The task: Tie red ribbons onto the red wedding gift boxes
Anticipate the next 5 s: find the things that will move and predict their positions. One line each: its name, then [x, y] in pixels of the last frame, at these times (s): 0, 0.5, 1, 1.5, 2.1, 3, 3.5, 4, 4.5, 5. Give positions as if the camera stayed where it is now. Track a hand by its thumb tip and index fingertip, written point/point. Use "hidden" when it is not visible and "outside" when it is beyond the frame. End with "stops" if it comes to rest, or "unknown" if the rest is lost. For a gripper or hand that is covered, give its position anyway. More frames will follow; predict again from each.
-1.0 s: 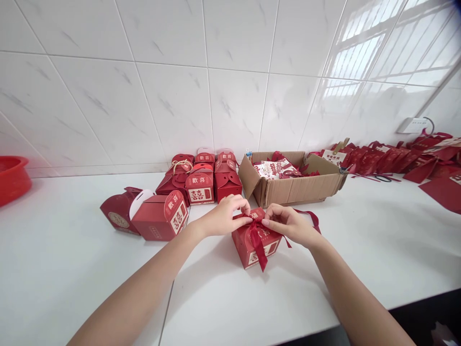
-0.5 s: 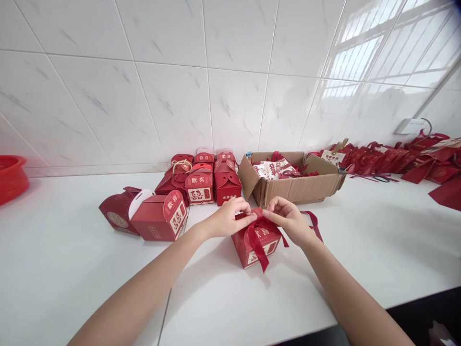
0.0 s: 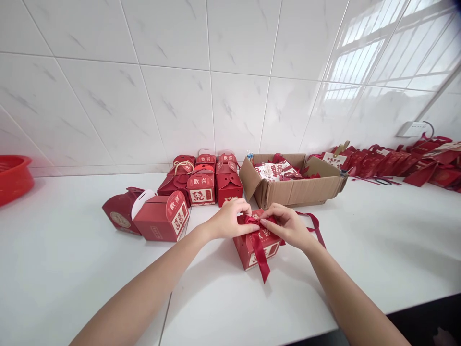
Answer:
red gift box with bow: [256, 244] [256, 244] [258, 244] [260, 245] [263, 250] [266, 249] [267, 252] stops
red ribbon bow: [256, 226] [255, 226] [255, 226] [255, 228] [261, 231] [264, 230] [266, 233] [267, 234] [267, 234] [272, 233]
left hand: [259, 229]/[244, 221] [259, 235]/[244, 222] [260, 237]/[242, 223] [267, 222]/[248, 223] [269, 232]/[251, 230] [268, 222]/[249, 229] [267, 225]/[247, 230] [265, 228]/[246, 229] [266, 220]/[253, 232] [271, 232]/[264, 224]
right hand: [262, 220]/[261, 222] [262, 224]/[256, 225] [259, 221]/[259, 227] [270, 212]/[268, 210] [269, 214]/[275, 214] [266, 227]/[265, 231] [266, 229]/[266, 233] [269, 217]/[280, 217] [275, 207]/[276, 210] [294, 240]/[281, 221]

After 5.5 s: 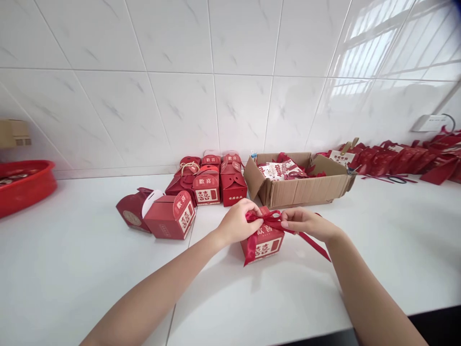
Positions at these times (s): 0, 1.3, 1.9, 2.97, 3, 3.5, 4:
red gift box with bow: [261, 239] [258, 237] [257, 234] [380, 210] [384, 209] stops
red ribbon bow: [267, 220] [266, 221] [257, 219] [391, 199] [395, 198] [389, 193] [389, 193]
left hand: [261, 221]/[260, 219] [259, 217]/[259, 220] [235, 196]/[240, 205] [239, 201]/[242, 209] [240, 201]/[242, 209] [242, 204]/[242, 210] [243, 204]/[241, 207]
right hand: [281, 224]/[289, 230] [280, 244]/[295, 250] [289, 248]/[286, 230] unknown

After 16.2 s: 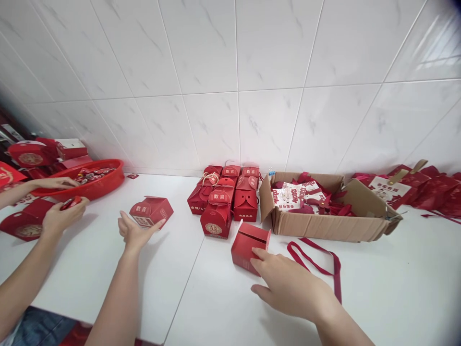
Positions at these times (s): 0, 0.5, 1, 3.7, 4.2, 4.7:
long red satin ribbon: [317, 259] [317, 259] [317, 259] [302, 242] [297, 233] [273, 185]
light red gift box with open flaps: [250, 248] [250, 248] [245, 243] [246, 231] stops
light red gift box with printed label: [151, 212] [151, 214] [172, 231] [193, 209] stops
left hand: [163, 219]/[129, 211] [158, 218]/[125, 211] [182, 239]/[150, 228] [242, 266]/[259, 242] unknown
right hand: [258, 286]/[256, 276] [259, 283]/[253, 269] [253, 271]/[246, 255] [300, 245]/[288, 244] [281, 246]/[281, 247] [291, 226]/[287, 224]

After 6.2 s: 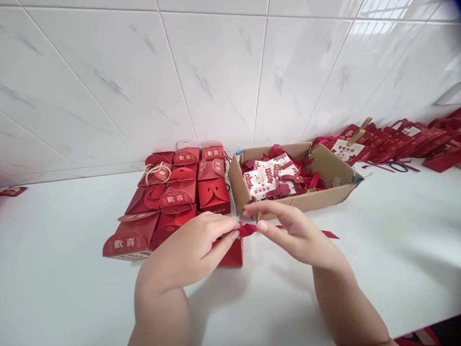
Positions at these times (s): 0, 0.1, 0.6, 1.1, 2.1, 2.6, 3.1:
long red satin ribbon: [249, 230] [251, 240] [268, 252] [267, 260] [265, 262] [259, 256] [253, 243]
left hand: [236, 232]/[233, 250] [237, 231]/[237, 249] [221, 236]/[227, 238] [220, 243]/[232, 235] [234, 235]/[235, 248] [232, 225]/[227, 236] [233, 221]/[228, 233]
right hand: [258, 227]/[248, 213] [249, 236]/[244, 231] [255, 233]/[273, 244] [252, 241]/[270, 242] [242, 237]/[260, 245] [235, 243]/[236, 219] [240, 243]/[249, 238]

